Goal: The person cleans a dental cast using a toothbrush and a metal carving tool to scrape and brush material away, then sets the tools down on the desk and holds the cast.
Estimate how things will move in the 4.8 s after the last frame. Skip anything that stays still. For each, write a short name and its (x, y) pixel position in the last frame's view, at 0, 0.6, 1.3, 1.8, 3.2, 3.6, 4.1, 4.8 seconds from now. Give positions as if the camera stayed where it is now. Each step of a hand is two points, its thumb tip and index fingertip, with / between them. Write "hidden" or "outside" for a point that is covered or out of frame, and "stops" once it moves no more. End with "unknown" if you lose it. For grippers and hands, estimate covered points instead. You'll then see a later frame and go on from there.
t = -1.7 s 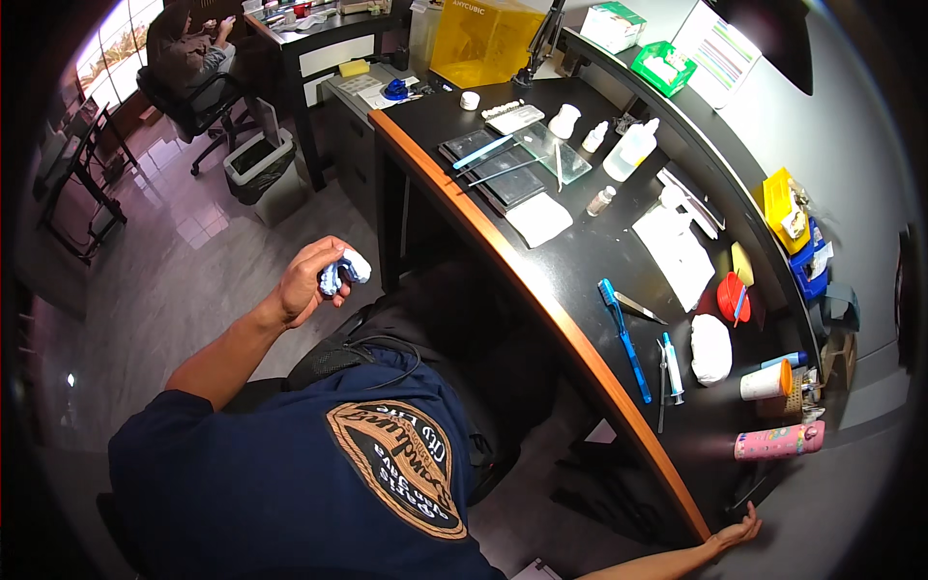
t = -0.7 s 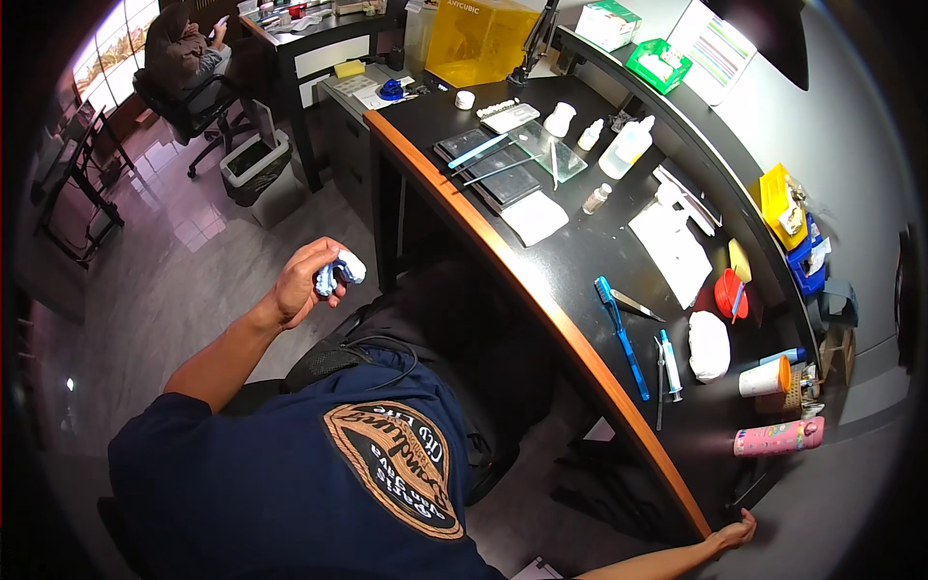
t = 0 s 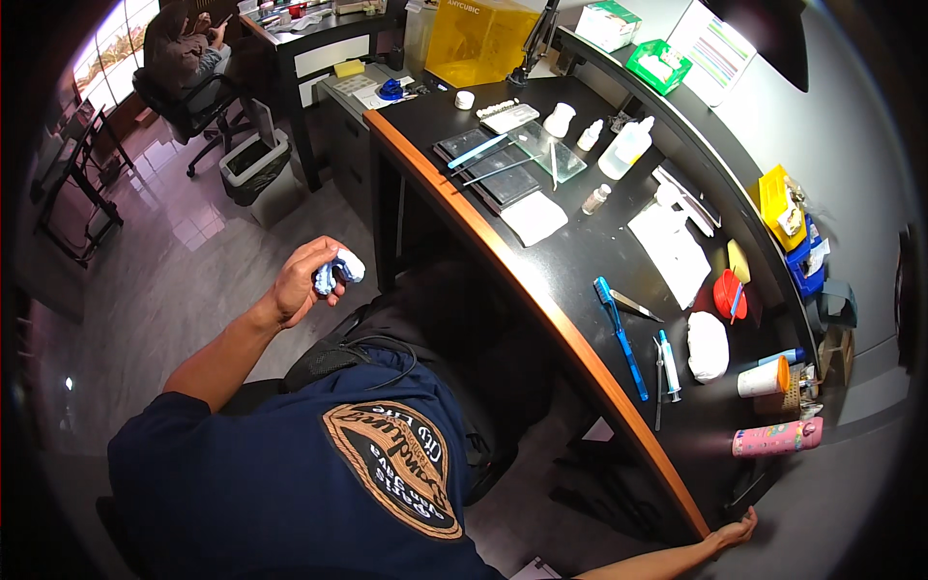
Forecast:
right hand: (750, 510)/(755, 496) (750, 512)/(759, 498) (745, 525)/(743, 515) (747, 523)/(741, 514) (747, 521)/(742, 511) (748, 517)/(742, 508) (751, 513)/(744, 506) (776, 491)/(780, 477)

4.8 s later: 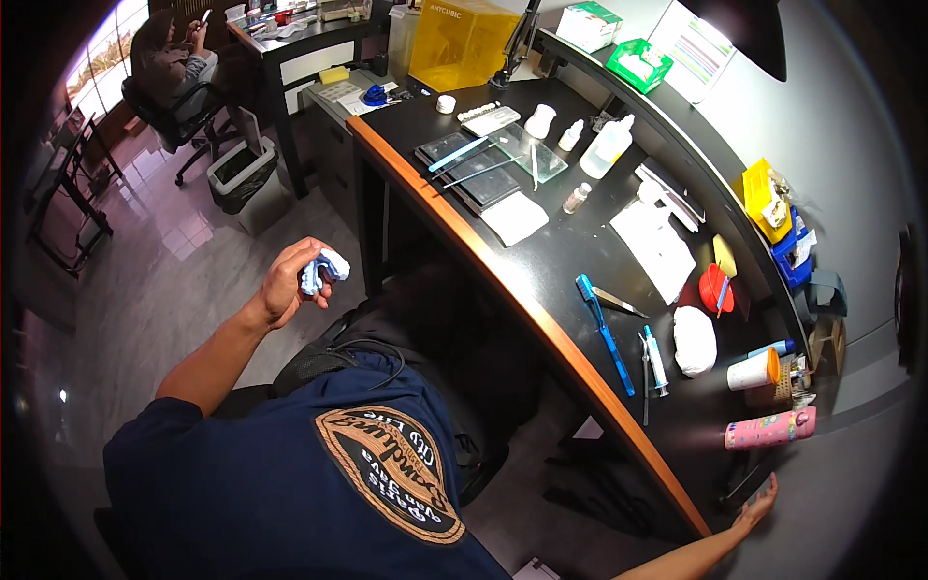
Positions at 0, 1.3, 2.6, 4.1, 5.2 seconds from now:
right hand: (773, 489)/(777, 474) (770, 487)/(780, 471) (748, 509)/(755, 494) stops

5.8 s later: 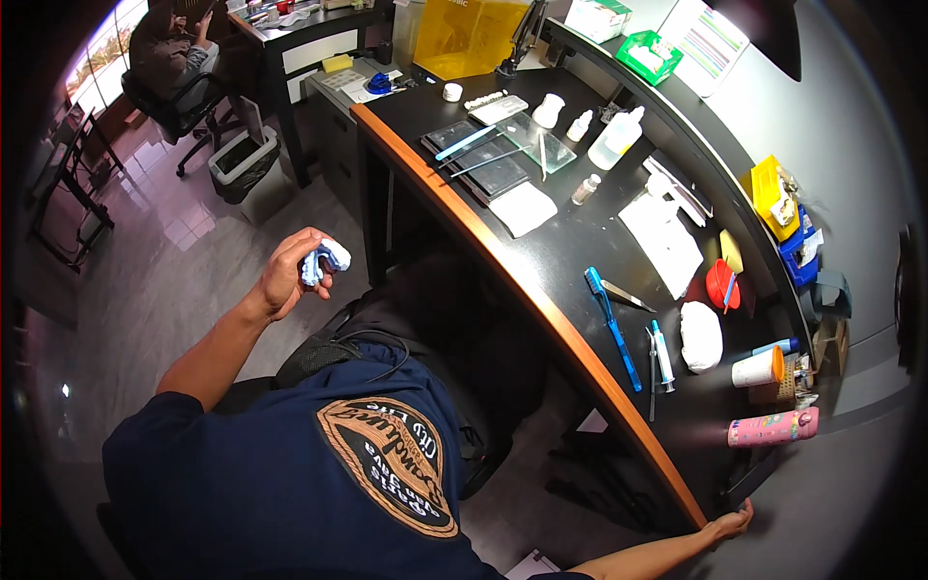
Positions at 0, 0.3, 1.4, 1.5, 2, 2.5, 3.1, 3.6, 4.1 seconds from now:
right hand: (745, 507)/(748, 494) (744, 510)/(747, 498) (747, 501)/(759, 487) (749, 498)/(760, 483) (755, 488)/(764, 472) (754, 489)/(766, 482) (735, 485)/(762, 485) (743, 482)/(749, 489) (744, 480)/(748, 487)

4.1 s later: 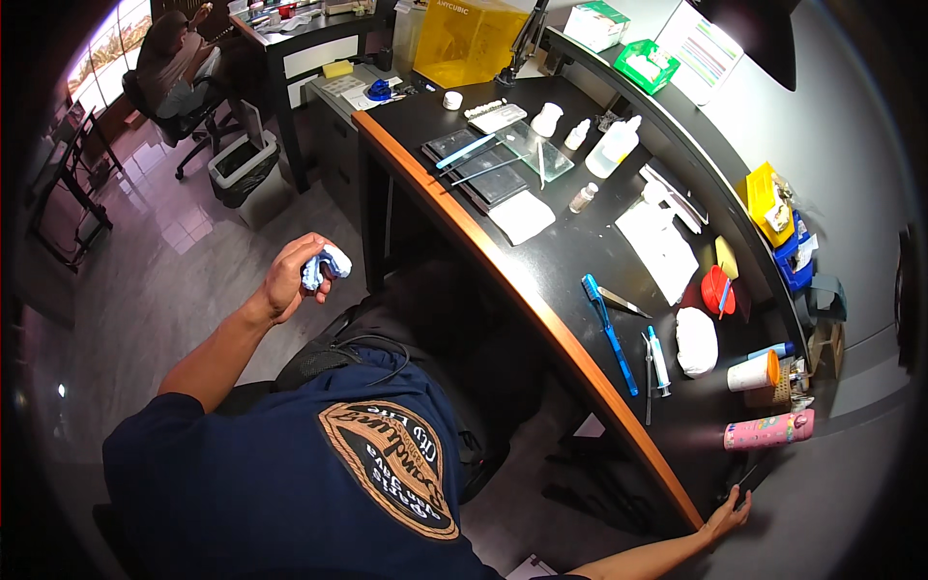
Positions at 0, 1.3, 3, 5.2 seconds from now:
right hand: (741, 484)/(745, 491) (738, 498)/(747, 491) (738, 497)/(748, 488) (734, 505)/(747, 488)

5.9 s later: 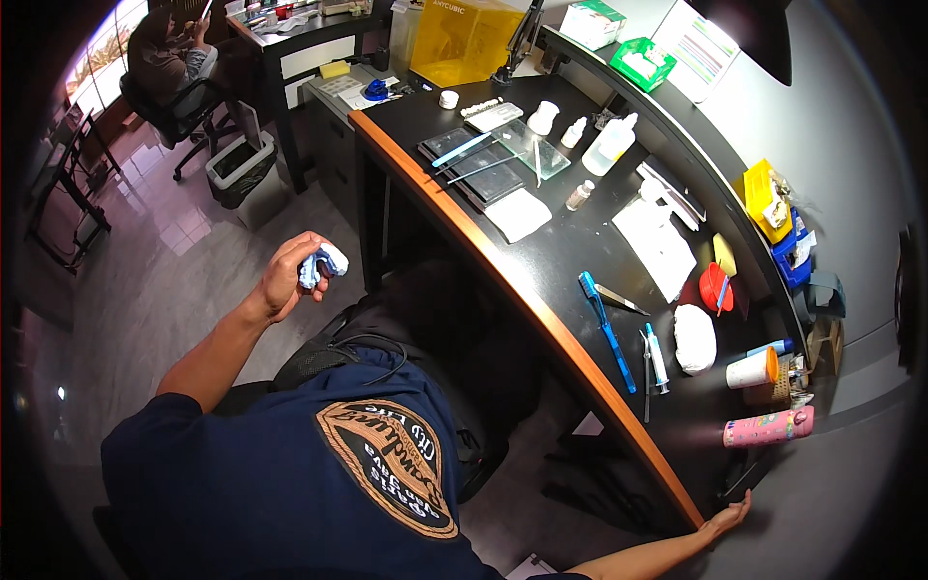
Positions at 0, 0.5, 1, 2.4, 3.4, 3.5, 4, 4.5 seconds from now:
right hand: (735, 499)/(748, 483) (734, 498)/(745, 483) (734, 499)/(746, 483) (742, 499)/(754, 484) (745, 496)/(744, 487) (747, 496)/(749, 487) (762, 465)/(774, 454) (757, 479)/(767, 466)

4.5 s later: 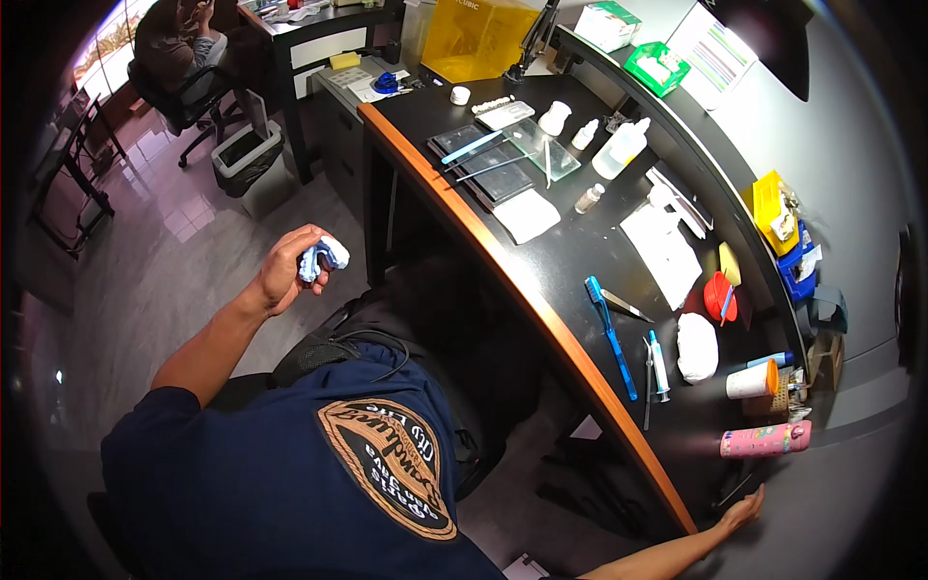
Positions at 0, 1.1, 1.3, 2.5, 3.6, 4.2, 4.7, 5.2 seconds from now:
left hand: (315, 225)/(328, 240) (297, 222)/(314, 236) (311, 218)/(327, 233) (305, 221)/(321, 235) stops
right hand: (752, 490)/(762, 477) (737, 493)/(750, 477) (736, 513)/(745, 501) (736, 508)/(743, 496) (734, 506)/(747, 492) (735, 503)/(747, 488) (739, 502)/(752, 488) (752, 496)/(761, 482)

